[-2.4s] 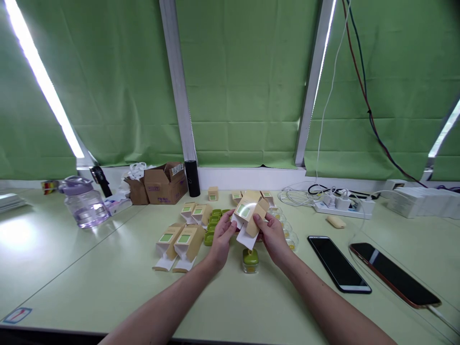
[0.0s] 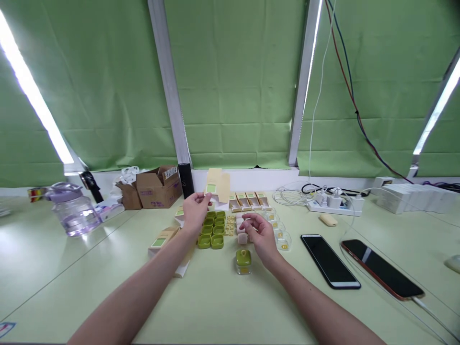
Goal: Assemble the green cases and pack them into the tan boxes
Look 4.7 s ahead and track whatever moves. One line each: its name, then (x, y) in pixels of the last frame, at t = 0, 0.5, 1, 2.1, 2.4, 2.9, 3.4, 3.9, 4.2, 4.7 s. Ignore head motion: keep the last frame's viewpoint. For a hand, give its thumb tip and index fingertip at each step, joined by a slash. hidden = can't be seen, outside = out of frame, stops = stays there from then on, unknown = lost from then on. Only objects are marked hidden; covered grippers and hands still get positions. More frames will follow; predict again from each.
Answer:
tan box with green label: (218, 186) (218, 192) (220, 197) stops
green case lid: (243, 257) (243, 257) (243, 257) (243, 257) (243, 257) (242, 235) (238, 226) stops
clear case base with yellow sticker: (243, 268) (243, 268) (243, 268) (243, 268) (243, 269) (242, 245) (239, 234) (245, 232) stops
left hand: (212, 192)/(210, 196) (217, 191)/(215, 196) (221, 196)/(215, 195) (241, 235)/(243, 233) (242, 272)/(246, 249) (240, 244)/(241, 231) (233, 227)/(234, 221) stops
right hand: (243, 220)/(243, 218) (241, 223)/(241, 222) (241, 222)/(240, 221) (250, 214)/(249, 212) (246, 220)/(245, 219) (246, 225)/(244, 222) (241, 229)/(241, 223) (250, 221)/(244, 224) (250, 220)/(245, 223) (244, 226)/(250, 214)

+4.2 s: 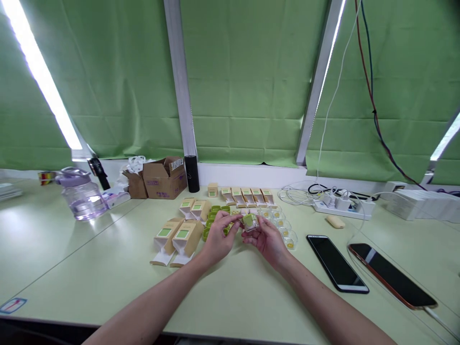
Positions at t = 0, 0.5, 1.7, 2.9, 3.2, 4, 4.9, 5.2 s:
green case lid: (248, 221) (247, 220) (244, 226) (227, 211) (226, 211) (228, 213) (231, 218) (235, 222)
clear case base with yellow sticker: (252, 227) (251, 226) (254, 230) (259, 213) (267, 217) (295, 255) stops
left hand: (239, 223)/(244, 216) (239, 220)/(242, 218) (235, 223)/(235, 227) (224, 207)/(221, 212) (223, 207)/(220, 211) (226, 208)/(222, 213) (231, 215)/(225, 220) (237, 220)/(229, 225)
right hand: (257, 216)/(252, 218) (252, 221)/(257, 210) (246, 235)/(248, 214) (261, 216)/(263, 219) (276, 222)/(275, 224) (306, 258)/(300, 261) (258, 228)/(247, 217) (250, 229)/(237, 224)

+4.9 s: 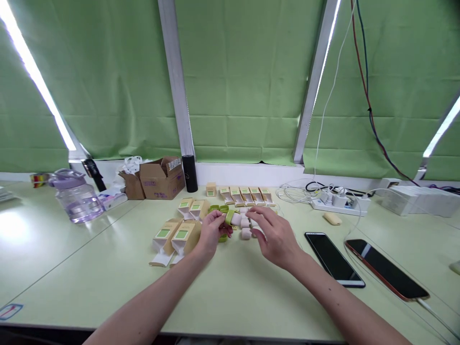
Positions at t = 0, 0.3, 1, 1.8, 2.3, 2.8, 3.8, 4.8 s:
green case lid: (229, 218) (234, 221) (246, 219) (249, 222) (251, 224) (249, 224) stops
pale pink cylinder insert: (236, 219) (241, 223) (253, 221) (249, 222) (244, 225) (243, 224) (243, 227) (239, 224)
left hand: (230, 215)/(224, 219) (236, 219)/(228, 224) (230, 211)/(230, 223) (240, 218)/(236, 222) (244, 229)/(246, 219) (242, 229)/(248, 216) (243, 231)/(249, 222) (239, 229)/(245, 218)
right hand: (257, 227)/(246, 216) (249, 227)/(236, 223) (250, 221)/(251, 216) (246, 227)/(252, 214) (248, 231)/(245, 217) (249, 224)/(245, 216) (250, 226)/(241, 217) (247, 233)/(241, 217)

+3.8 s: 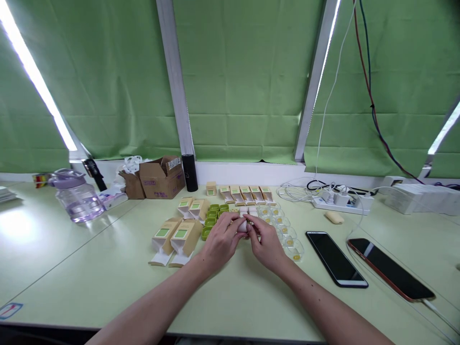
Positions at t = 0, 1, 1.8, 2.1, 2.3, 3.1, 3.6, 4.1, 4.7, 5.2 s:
green case lid: (249, 225) (246, 224) (246, 224) (247, 224) (247, 220) (251, 215) (266, 204) (265, 205) (263, 206) (253, 213)
pale pink cylinder insert: (242, 226) (239, 223) (239, 223) (240, 223) (224, 208) (220, 205) (257, 233) (261, 239) stops
left hand: (243, 231)/(248, 221) (238, 228)/(244, 217) (239, 226)/(242, 218) (240, 224)/(242, 218) (227, 210)/(227, 204) (216, 201)/(221, 205) (255, 238)/(259, 231) (263, 243)/(260, 235) (264, 246)/(258, 235) (239, 219)/(242, 212)
right hand: (249, 225)/(240, 216) (246, 232)/(240, 216) (246, 230)/(241, 216) (246, 231)/(242, 217) (251, 226)/(248, 212) (253, 221)/(254, 207) (266, 208)/(270, 198) (266, 209)/(269, 198) (264, 211)/(267, 199) (256, 221)/(257, 207)

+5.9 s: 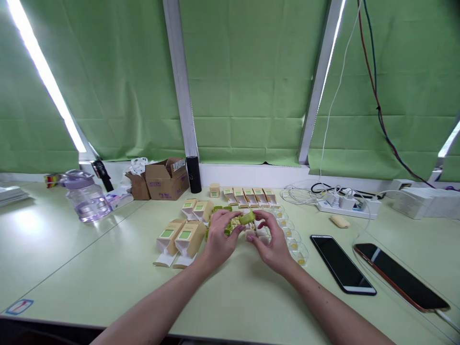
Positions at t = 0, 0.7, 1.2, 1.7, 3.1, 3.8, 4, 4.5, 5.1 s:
green case lid: (247, 218) (251, 223) (253, 226) (252, 226) (252, 224) (250, 224) (250, 225) (249, 227) (250, 231)
left hand: (242, 224)/(242, 215) (244, 225)/(242, 219) (244, 227)/(246, 222) (243, 227)/(244, 226) (244, 228)/(245, 220) (247, 231)/(246, 216) (250, 233)/(248, 216) (249, 233)/(249, 219) (247, 236)/(253, 224)
right hand: (250, 235)/(254, 213) (253, 233)/(254, 217) (252, 235)/(252, 218) (251, 236)/(251, 219) (250, 233)/(249, 216) (252, 231)/(250, 213) (255, 231)/(250, 218) (256, 231)/(248, 222) (257, 229)/(248, 230)

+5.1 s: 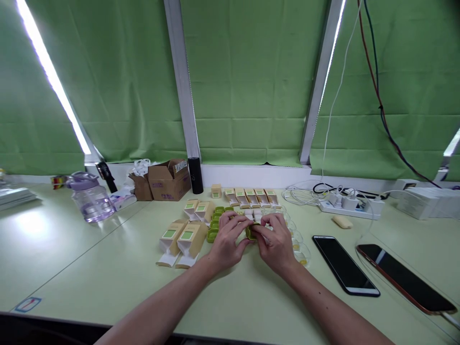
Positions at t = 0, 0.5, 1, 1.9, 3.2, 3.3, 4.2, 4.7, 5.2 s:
green case lid: (252, 231) (252, 232) (252, 231) (251, 229) (238, 216) (234, 212) (228, 208) stops
left hand: (248, 236)/(255, 224) (247, 236)/(255, 224) (247, 234)/(253, 222) (245, 233)/(252, 220) (235, 222)/(237, 209) (231, 218)/(232, 205) (229, 215)/(226, 201) (228, 206)/(228, 208) (225, 208)/(227, 213)
right hand: (259, 229)/(250, 231) (259, 229)/(253, 234) (259, 228)/(254, 234) (258, 228)/(253, 235) (255, 231)/(251, 236) (255, 232)/(251, 236) (243, 233)/(242, 237) (240, 258)/(237, 264) (236, 271)/(238, 276)

